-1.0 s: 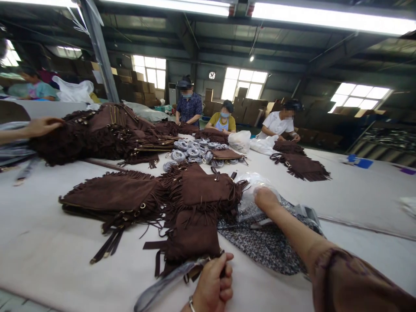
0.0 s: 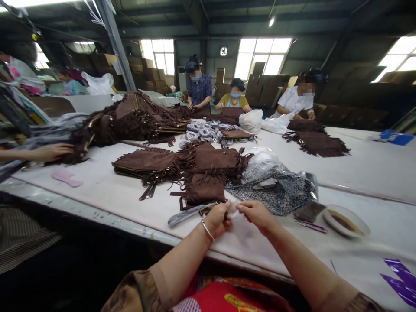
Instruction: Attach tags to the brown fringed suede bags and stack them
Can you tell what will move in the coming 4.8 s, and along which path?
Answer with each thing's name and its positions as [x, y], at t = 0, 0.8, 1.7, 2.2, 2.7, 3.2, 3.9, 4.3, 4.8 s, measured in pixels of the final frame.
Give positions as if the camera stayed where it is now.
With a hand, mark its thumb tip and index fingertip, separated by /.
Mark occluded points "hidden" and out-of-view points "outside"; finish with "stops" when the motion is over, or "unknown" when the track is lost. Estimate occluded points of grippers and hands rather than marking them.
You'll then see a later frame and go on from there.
small clear plastic sleeve: [239, 222] [237, 229] [239, 230] [240, 229] [239, 229] [241, 229] [248, 221] [243, 219] [245, 218]
right hand: [238, 205]/[239, 212] [243, 221]/[244, 225] [242, 219]/[244, 224] [243, 216]/[245, 221] [242, 218]/[245, 224] [239, 212]/[242, 218] [239, 207]/[242, 211] [241, 213]/[241, 211] [240, 204]/[242, 208]

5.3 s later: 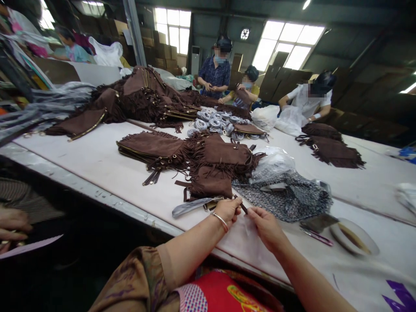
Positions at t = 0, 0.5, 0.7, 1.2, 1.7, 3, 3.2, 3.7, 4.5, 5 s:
small clear plastic sleeve: [250, 228] [260, 244] [268, 251] [267, 240] [260, 230] [248, 221] [248, 221] [245, 226] [240, 211] [234, 211]
left hand: [243, 196]/[240, 204] [242, 197]/[239, 203] [243, 197]/[240, 203] [242, 198]/[240, 203] [240, 198]/[238, 203] [242, 196]/[238, 203] [242, 195]/[238, 203] [242, 196]/[238, 204] [241, 205]/[238, 211] [220, 192]/[216, 200]
right hand: [249, 209]/[246, 212] [269, 232]/[268, 221] [274, 254]/[271, 242] [271, 237]/[269, 239] [256, 225]/[255, 227] [252, 213]/[251, 217] [251, 213]/[249, 218] [245, 211]/[244, 219] [237, 192]/[236, 200] [224, 194]/[229, 202]

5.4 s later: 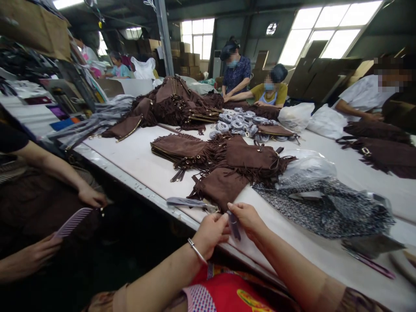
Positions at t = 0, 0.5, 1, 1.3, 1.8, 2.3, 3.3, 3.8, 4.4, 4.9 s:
brown fringed suede bag: [221, 186] [221, 186] [223, 188] [222, 194] [219, 197] [218, 196] [219, 199] hidden hidden [223, 194]
small clear plastic sleeve: [234, 225] [234, 222] [233, 219] [219, 234] [207, 242] [205, 241] [221, 242] hidden hidden [224, 226]
left hand: [231, 212]/[230, 218] [237, 209]/[237, 217] [234, 211]/[232, 219] [220, 231]/[220, 242] [209, 240]/[212, 247] [208, 243]/[211, 247] [219, 237]/[216, 249] unknown
right hand: [228, 204]/[233, 213] [231, 205]/[235, 212] [239, 213]/[232, 208] [227, 235]/[221, 237] [214, 235]/[213, 238] [211, 242]/[213, 244] [227, 237]/[228, 243] outside [401, 245]/[387, 248] [313, 255]/[308, 259]

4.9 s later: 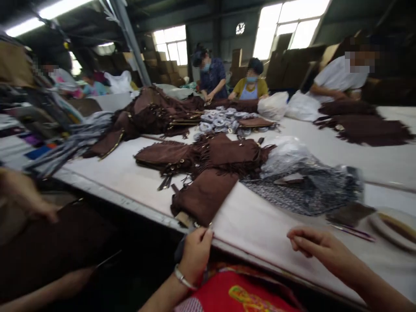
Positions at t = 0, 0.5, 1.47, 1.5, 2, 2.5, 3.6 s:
brown fringed suede bag: [205, 196] [204, 200] [206, 200] [206, 200] [207, 203] [205, 205] [200, 207]
small clear plastic sleeve: [210, 228] [206, 243] [208, 243] [209, 243] [213, 248] [213, 250] [213, 246]
left hand: [211, 231]/[213, 244] [208, 241]/[212, 248] [207, 251]/[211, 245] [207, 250]/[211, 245] [209, 240]/[210, 250] [213, 240]/[215, 260] [214, 250]/[217, 259]
right hand: [294, 237]/[291, 242] [211, 238]/[213, 247] [212, 240]/[215, 248] [213, 241]/[215, 249] [217, 247]/[214, 253] [216, 248]/[214, 247] [214, 239]/[213, 239]

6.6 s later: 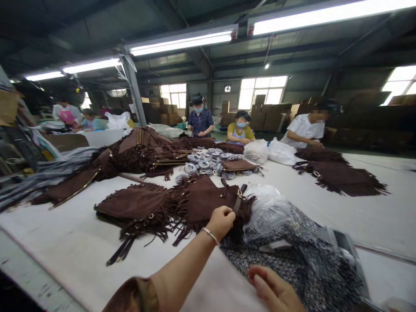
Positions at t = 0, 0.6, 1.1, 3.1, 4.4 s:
brown fringed suede bag: [211, 206] [205, 297] [199, 260] [202, 255] [188, 261]
left hand: [234, 218]/[236, 220] [198, 264]/[206, 263] [200, 213]/[199, 210] outside outside
right hand: [256, 268]/[248, 264] outside outside unknown

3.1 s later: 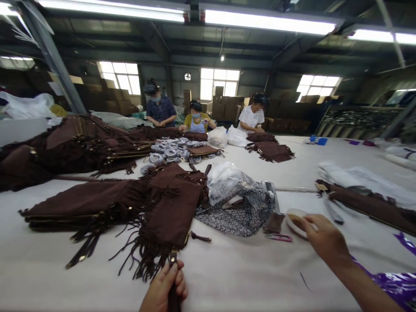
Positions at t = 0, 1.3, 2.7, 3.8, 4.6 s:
brown fringed suede bag: [174, 212] [167, 218] [163, 225] [169, 220] [166, 226]
long clear plastic sleeve: hidden [234, 209] outside outside outside
left hand: [180, 264]/[182, 264] [180, 272]/[182, 270] [185, 276]/[188, 269] [172, 254]/[174, 255] [177, 253]/[178, 261]

